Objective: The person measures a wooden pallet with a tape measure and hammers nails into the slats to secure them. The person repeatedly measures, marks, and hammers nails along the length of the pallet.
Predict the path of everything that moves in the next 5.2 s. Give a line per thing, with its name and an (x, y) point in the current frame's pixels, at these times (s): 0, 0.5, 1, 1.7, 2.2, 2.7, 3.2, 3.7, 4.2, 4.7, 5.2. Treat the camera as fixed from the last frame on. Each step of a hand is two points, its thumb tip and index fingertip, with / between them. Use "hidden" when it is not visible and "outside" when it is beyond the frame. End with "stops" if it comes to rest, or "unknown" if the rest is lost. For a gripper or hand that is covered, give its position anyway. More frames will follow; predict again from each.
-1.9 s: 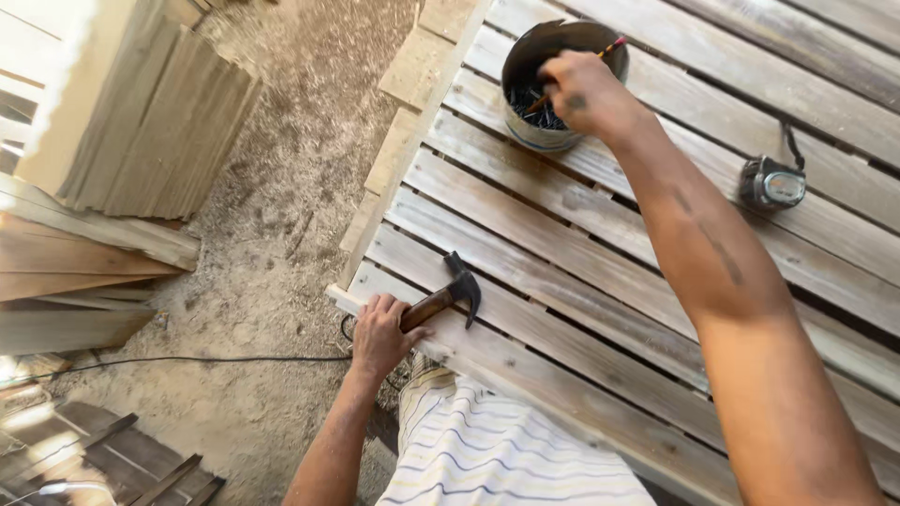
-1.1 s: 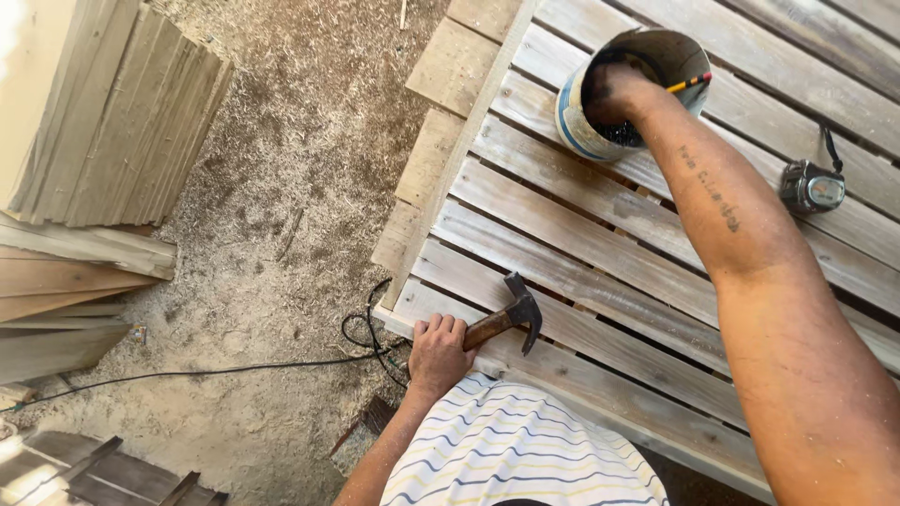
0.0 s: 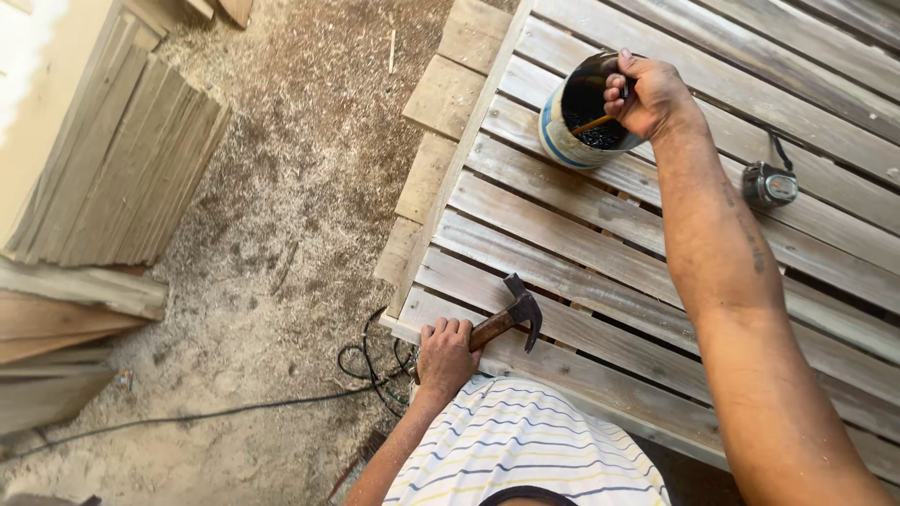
claw hammer: (502, 320) (520, 304) (559, 334) (564, 284) (571, 278) (601, 242) (638, 214) (603, 244) (631, 267) (578, 216) (578, 261)
handful of nails: (626, 87) (640, 277) hidden hidden (635, 253) (626, 226) hidden hidden hidden hidden hidden
left hand: (479, 352)/(468, 334) (512, 338)/(498, 326) (570, 368)/(569, 362) (572, 321)/(561, 323) (589, 302)/(574, 302) (603, 274)/(581, 276) (627, 252)/(615, 250) (610, 269)/(601, 261) (636, 289)/(626, 295) (571, 263)/(572, 252) (586, 287)/(574, 287)
right hand: (625, 45)/(614, 64) (645, 248)/(632, 270) (591, 346)/(546, 365) (541, 310)/(541, 302) (630, 253)/(625, 248) (618, 223)/(619, 218) (614, 209)/(614, 202) (585, 229)/(575, 225) (566, 246)/(559, 244) (519, 219)/(520, 215) (579, 283)/(576, 280)

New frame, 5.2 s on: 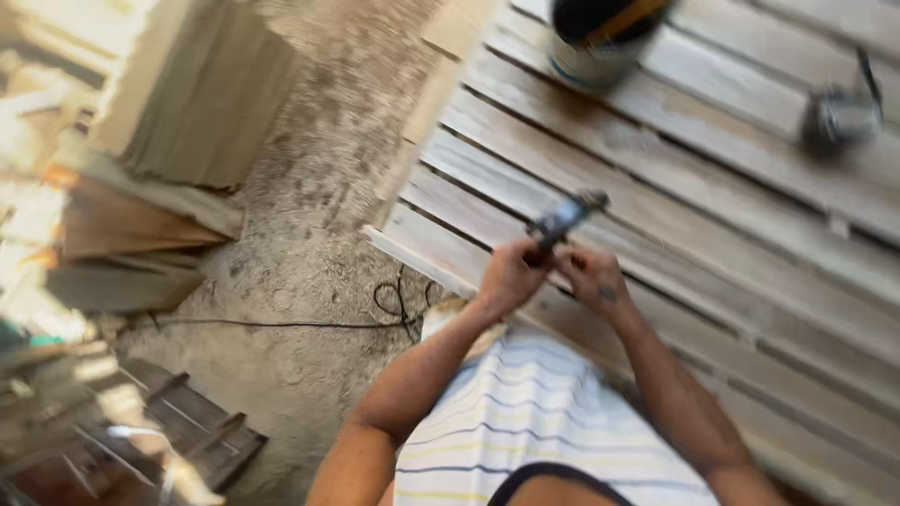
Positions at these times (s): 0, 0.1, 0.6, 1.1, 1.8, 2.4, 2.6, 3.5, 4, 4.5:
claw hammer: (554, 232) (547, 232) (566, 225) (602, 227) (584, 219) (543, 262) (532, 259) (549, 256) (567, 275) (551, 275)
handful of nails: hidden (618, 247) (625, 215) hidden hidden (577, 286) (603, 257) (618, 263) hidden hidden
left hand: (557, 261)/(547, 260) (559, 258)/(548, 263) (580, 254)/(556, 257) (595, 251)/(575, 249) (591, 247)/(577, 261) (555, 291)/(544, 286) (546, 284)/(528, 290) (550, 286)/(539, 279) (571, 305)/(573, 301) (553, 308)/(556, 309)
right hand: (564, 260)/(566, 257) (603, 239)/(604, 234) (625, 212)/(619, 203) (623, 214)/(622, 235) (606, 228)/(560, 249) (568, 278)/(565, 274) (599, 251)/(596, 244) (618, 256)/(597, 254) (610, 281)/(537, 292) (568, 279)/(530, 311)

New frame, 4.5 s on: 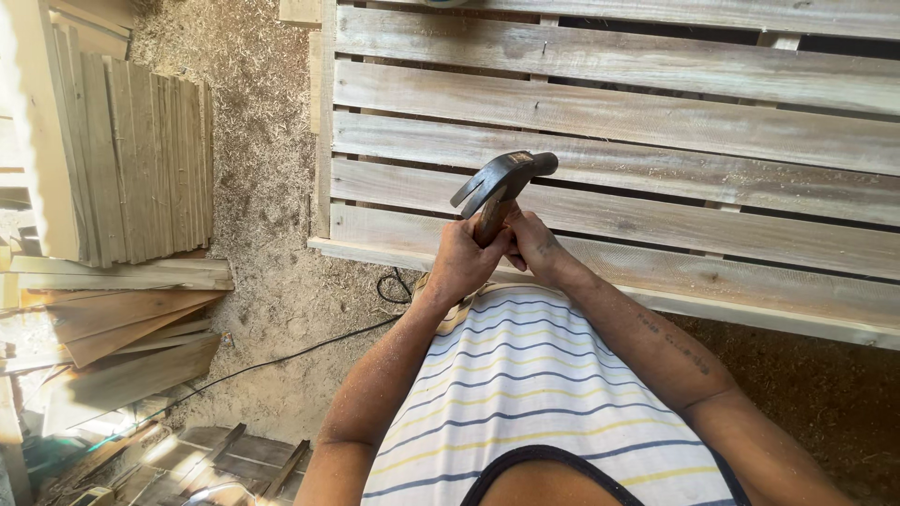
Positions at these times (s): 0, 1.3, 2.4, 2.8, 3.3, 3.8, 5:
claw hammer: (495, 201) (479, 209) (478, 232) (594, 191) (724, 114) (776, 92) (726, 142)
handful of nails: hidden (529, 198) (601, 228) (791, 122) (772, 74) hidden (774, 139)
left hand: (509, 233)/(514, 232) (495, 236)/(484, 246) (493, 262)/(475, 276) (612, 219)/(594, 235) (736, 147)/(705, 163) (777, 121)/(742, 144) (743, 175)/(718, 190)
right hand: (516, 197)/(497, 244) (525, 197)/(520, 191) (601, 212)/(595, 223) (778, 113)/(774, 115) (762, 70)/(764, 64) (756, 78)/(753, 78) (741, 140)/(738, 135)

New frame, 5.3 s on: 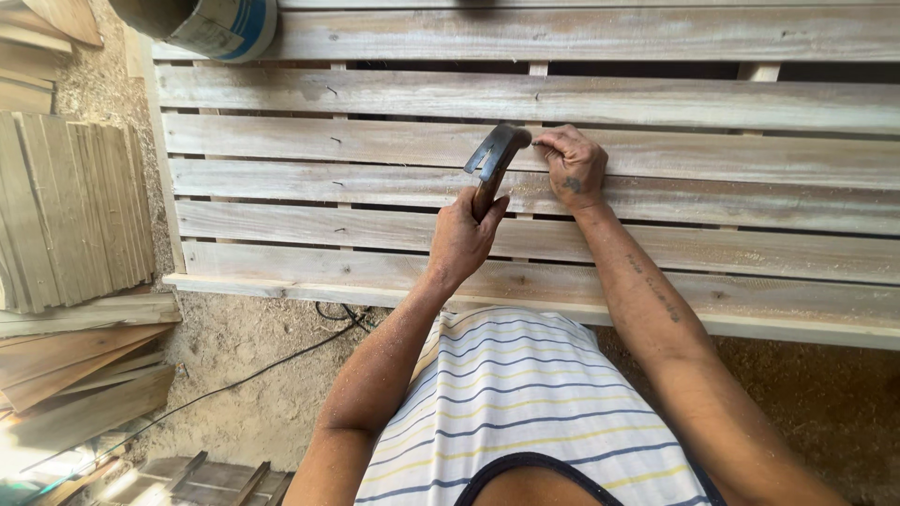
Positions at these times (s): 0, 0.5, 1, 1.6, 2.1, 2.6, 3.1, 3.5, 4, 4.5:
claw hammer: (489, 176) (508, 177) (494, 177) (500, 201) (490, 220) (471, 214) (490, 223) (508, 227) (516, 225) (507, 211)
handful of nails: (546, 146) hidden hidden hidden hidden (545, 192) (544, 193) (543, 211) (542, 235) (526, 253)
left hand: (505, 200)/(488, 215) (509, 201)/(502, 196) (513, 212)/(510, 197) (505, 238)/(513, 221) (503, 252)/(502, 249) (488, 243)/(475, 247) (496, 254)/(480, 246) (500, 251)/(485, 247) (520, 260)/(511, 244) (511, 242)/(511, 238)
right hand: (539, 143)/(536, 141) (540, 147)/(538, 141) (527, 169)/(484, 200) (488, 213)/(481, 217) (515, 217)/(478, 240) (525, 196)/(523, 192) (525, 184)/(525, 181) (525, 182)/(526, 185) (583, 193)/(514, 216) (530, 223)/(500, 237)

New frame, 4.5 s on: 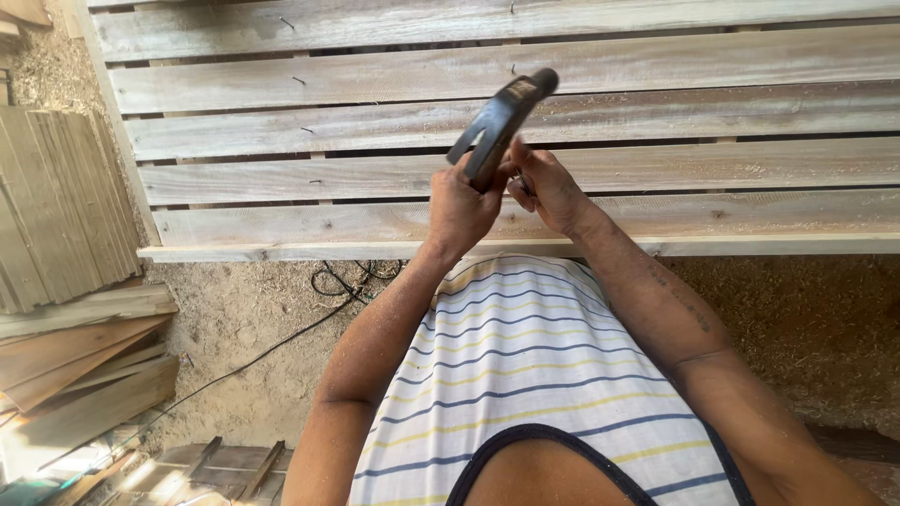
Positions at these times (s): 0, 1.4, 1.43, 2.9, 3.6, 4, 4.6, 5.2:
claw hammer: (496, 136) (479, 210) (479, 213) (634, 132) (660, 81) (693, 47) (765, 9) (647, 110)
handful of nails: (520, 183) hidden hidden (769, 98) outside outside (768, 13) (765, 35)
left hand: (504, 171)/(503, 166) (490, 236)/(474, 240) (489, 238)/(477, 237) (638, 178)/(620, 193) (655, 134)/(634, 152) (681, 105)/(657, 126) (738, 66)/(701, 85) (636, 152)/(612, 165)
right hand: (522, 146)/(491, 171) (517, 172)/(511, 164) (518, 171)/(512, 162) (783, 80)/(780, 80) outside outside outside/(745, 0) (773, 42)/(765, 26)

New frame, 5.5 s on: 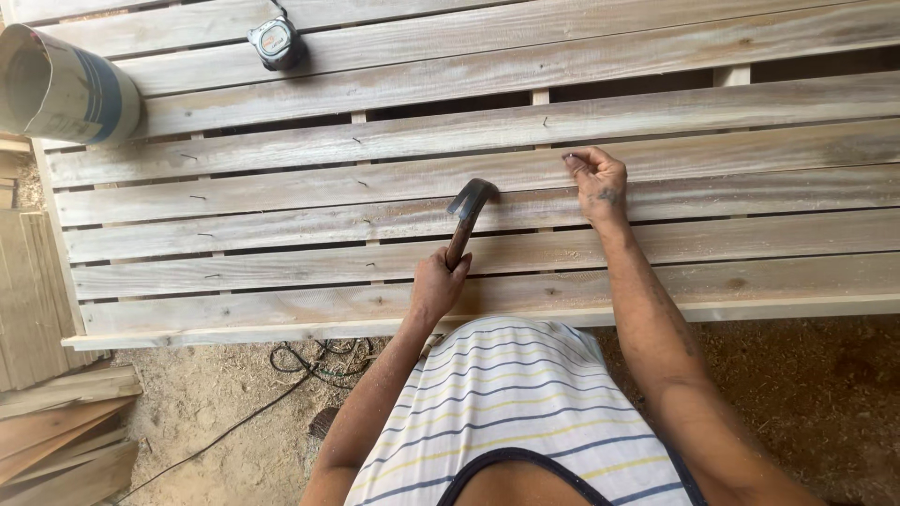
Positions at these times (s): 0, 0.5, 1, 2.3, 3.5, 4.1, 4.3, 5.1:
claw hammer: (464, 225) (486, 209) (528, 192) (383, 313) stops
can of nails: (67, 89) (67, 89) (67, 89) (17, 90) (251, 215) stops
handful of nails: (574, 159) (562, 170) hidden (576, 267) (441, 258) (340, 227) (376, 233) (505, 297)
left hand: (468, 255)/(456, 266) (490, 244)/(475, 258) (518, 231)/(498, 240) (77, 103)/(79, 89) (294, 196)/(298, 198) (302, 241)/(302, 233) (358, 250)/(357, 245) (501, 305)/(500, 305)
right hand: (568, 156)/(564, 152) (547, 164)/(549, 161) (553, 164)/(553, 165) (570, 265)/(572, 258) (438, 260)/(435, 251) (354, 202)/(303, 215) (402, 203)/(369, 219) (509, 299)/(505, 296)

